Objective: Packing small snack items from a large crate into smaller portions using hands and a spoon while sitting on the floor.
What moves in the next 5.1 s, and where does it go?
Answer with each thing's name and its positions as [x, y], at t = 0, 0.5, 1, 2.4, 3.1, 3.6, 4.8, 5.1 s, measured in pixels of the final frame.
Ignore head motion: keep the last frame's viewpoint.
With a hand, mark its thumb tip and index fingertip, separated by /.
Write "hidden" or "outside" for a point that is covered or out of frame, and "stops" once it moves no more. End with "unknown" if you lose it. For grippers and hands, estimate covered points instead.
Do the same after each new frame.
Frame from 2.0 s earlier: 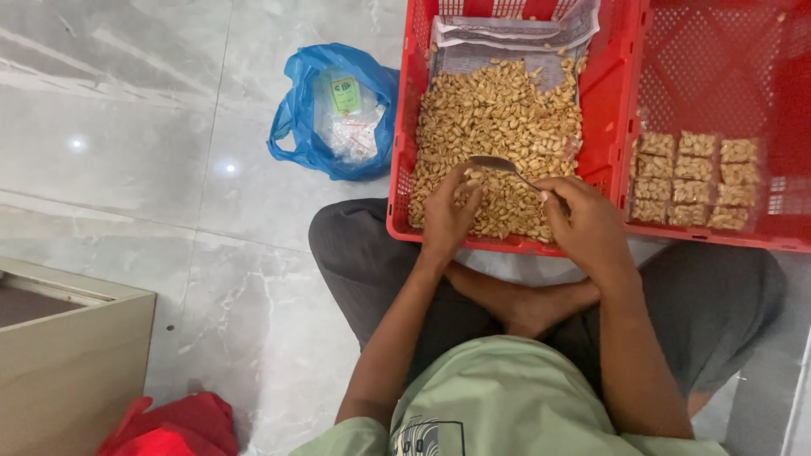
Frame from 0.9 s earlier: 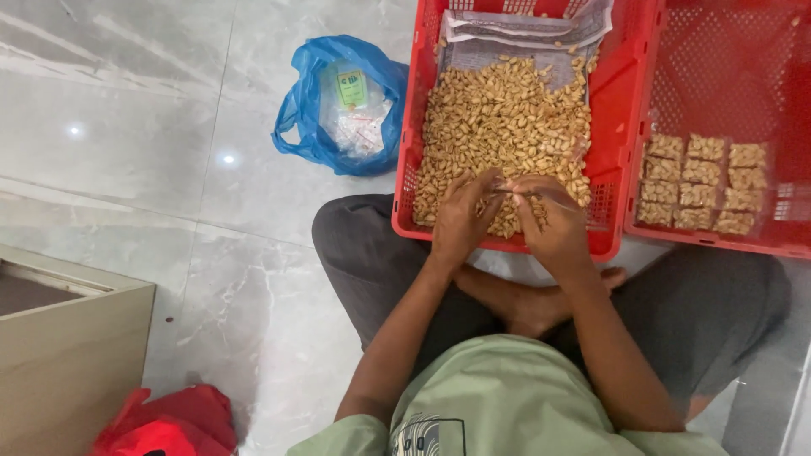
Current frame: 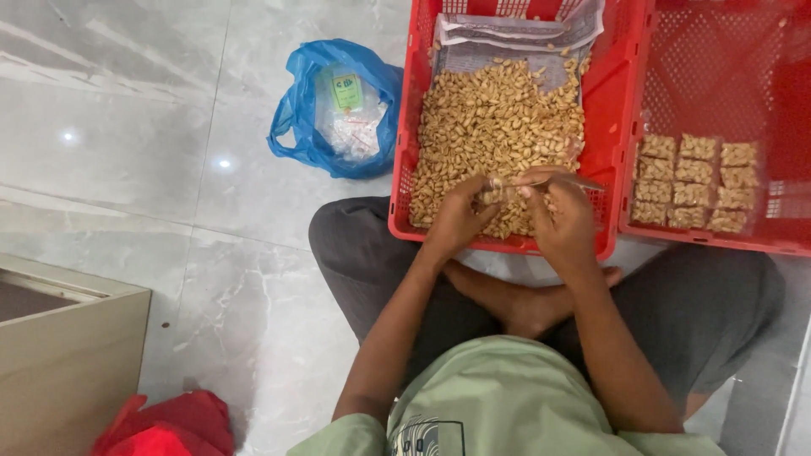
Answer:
metal spoon: [560, 179] [592, 174] [521, 189] [517, 177] [579, 161] [556, 178] [490, 165] [490, 165]
left hand: [501, 212]/[496, 189] [504, 212]/[500, 188] [516, 211]/[509, 187] [499, 197]/[489, 179] [499, 205]/[491, 178] [510, 214]/[502, 183] [496, 186]/[497, 178] [499, 198]/[505, 183]
right hand: [528, 180]/[520, 181] [567, 179]/[545, 178] [546, 210]/[530, 200] [553, 208]/[536, 191] [561, 188]/[566, 177] [515, 187]/[521, 181] [511, 204]/[503, 176] [492, 208]/[488, 202]

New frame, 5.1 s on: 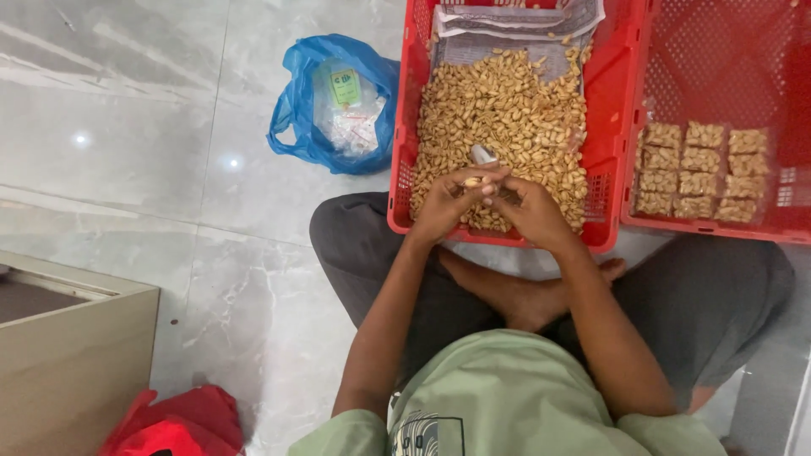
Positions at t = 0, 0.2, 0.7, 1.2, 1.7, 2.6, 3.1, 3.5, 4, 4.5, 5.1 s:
small clear peanut packet: [478, 184] [477, 182] [480, 184] [484, 188] [486, 194] [491, 191] stops
left hand: [496, 190]/[502, 175] [497, 188]/[502, 171] [499, 192]/[496, 164] [480, 177]/[478, 174] [490, 187]/[486, 179] [489, 188]/[482, 181] [488, 188]/[484, 179] [484, 181]/[481, 177] [495, 186]/[490, 179] [496, 187]/[492, 181] [489, 182]/[490, 179]
right hand: [490, 201]/[486, 196] [487, 204]/[488, 204] [487, 207]/[481, 203] [485, 207]/[486, 183] [489, 192]/[490, 186] [500, 188]/[501, 182] [502, 189]/[504, 179] [511, 177]/[509, 173] [504, 183]/[503, 179] [499, 188]/[499, 182] [503, 182]/[502, 180]

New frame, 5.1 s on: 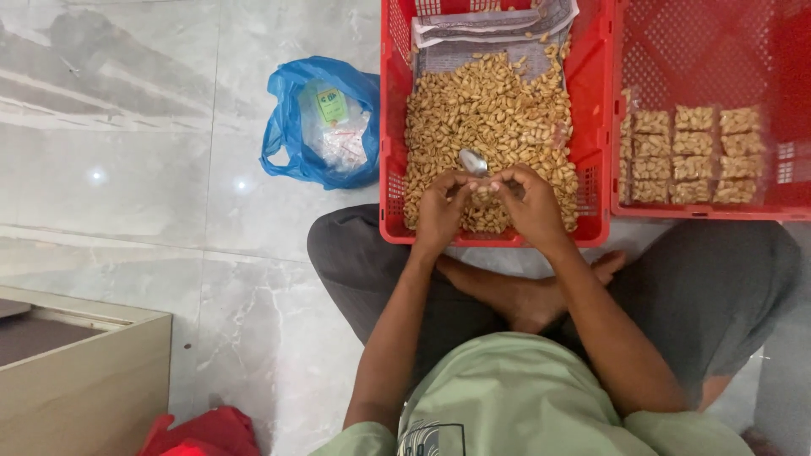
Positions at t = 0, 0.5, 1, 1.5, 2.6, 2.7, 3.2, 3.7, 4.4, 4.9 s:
left hand: [479, 185]/[480, 183] [478, 186]/[478, 173] [488, 200]/[483, 179] [493, 200]/[484, 175] [482, 194]/[475, 191] [484, 194]/[474, 190] [480, 196]/[479, 180] [490, 195]/[481, 183] [478, 202]/[484, 189] [487, 197]/[480, 188]
right hand: [493, 185]/[492, 183] [501, 182]/[494, 181] [487, 189]/[488, 175] [485, 192]/[490, 183] [484, 196]/[485, 183] [489, 193]/[490, 184] [496, 179]/[493, 166] [484, 198]/[490, 176] [493, 189]/[498, 158] [488, 193]/[488, 178]

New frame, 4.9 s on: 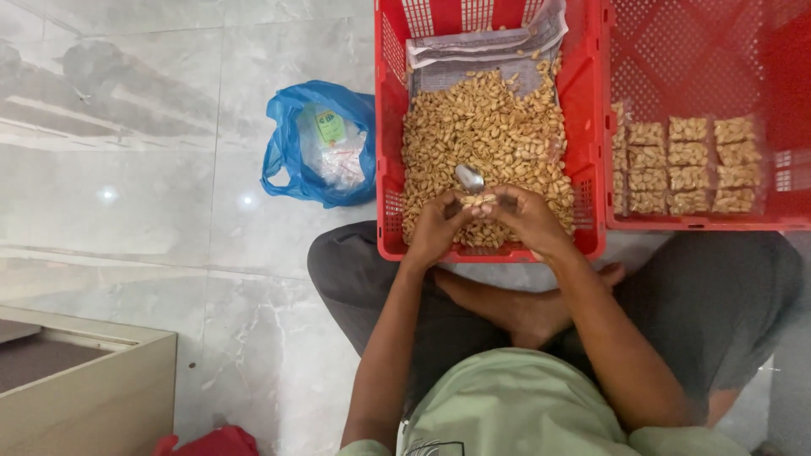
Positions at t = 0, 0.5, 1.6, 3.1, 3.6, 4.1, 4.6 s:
right hand: [482, 210]/[483, 195] [482, 210]/[488, 203] [476, 213]/[482, 184] [489, 199]/[488, 184] [486, 209]/[486, 199] [484, 212]/[488, 204] [482, 213]/[486, 212]

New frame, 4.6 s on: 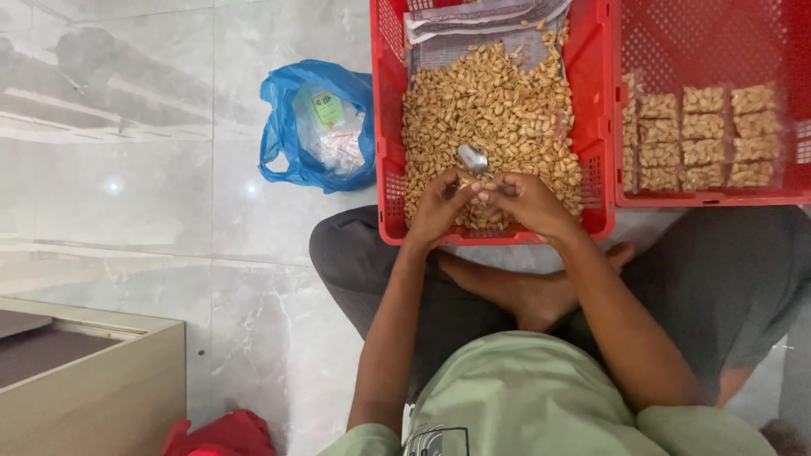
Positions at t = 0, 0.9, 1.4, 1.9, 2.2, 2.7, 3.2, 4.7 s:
left hand: [479, 188]/[478, 185] [477, 189]/[469, 169] [481, 191]/[474, 178] [475, 198]/[482, 179] [479, 190]/[475, 187] [475, 190]/[474, 183] [470, 190]/[467, 156] [481, 190]/[473, 183]
right hand: [482, 196]/[487, 194] [501, 181]/[492, 162] [485, 191]/[493, 188] [491, 190]/[495, 168] [486, 192]/[489, 171] [488, 192]/[491, 185] [492, 190]/[495, 171] [490, 187]/[491, 177]

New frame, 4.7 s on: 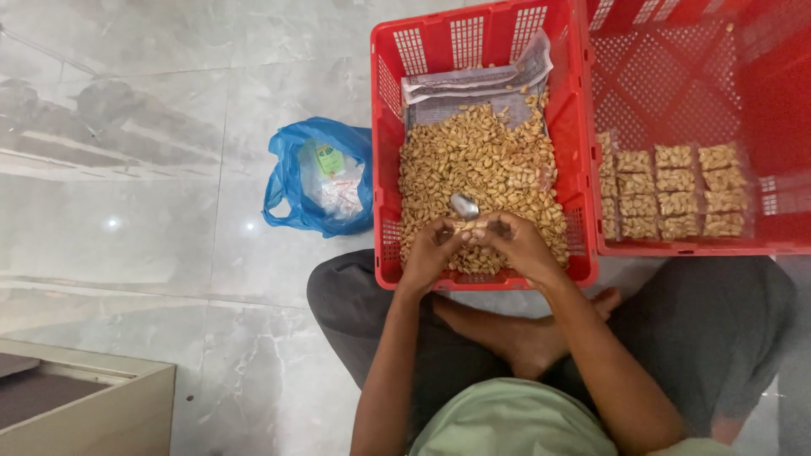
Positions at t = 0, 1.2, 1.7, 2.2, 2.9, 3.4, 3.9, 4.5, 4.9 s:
left hand: [469, 237]/[462, 230] [466, 238]/[464, 230] [464, 239]/[464, 224] [465, 237]/[461, 221] [446, 217]/[464, 222] [460, 239]/[455, 218] stops
right hand: [477, 235]/[479, 226] [472, 241]/[473, 233] [479, 221]/[473, 213] [471, 239]/[472, 221] [472, 234]/[473, 225] [489, 224]/[476, 214] [469, 241]/[472, 233] [481, 225]/[475, 208] [471, 235]/[473, 229]

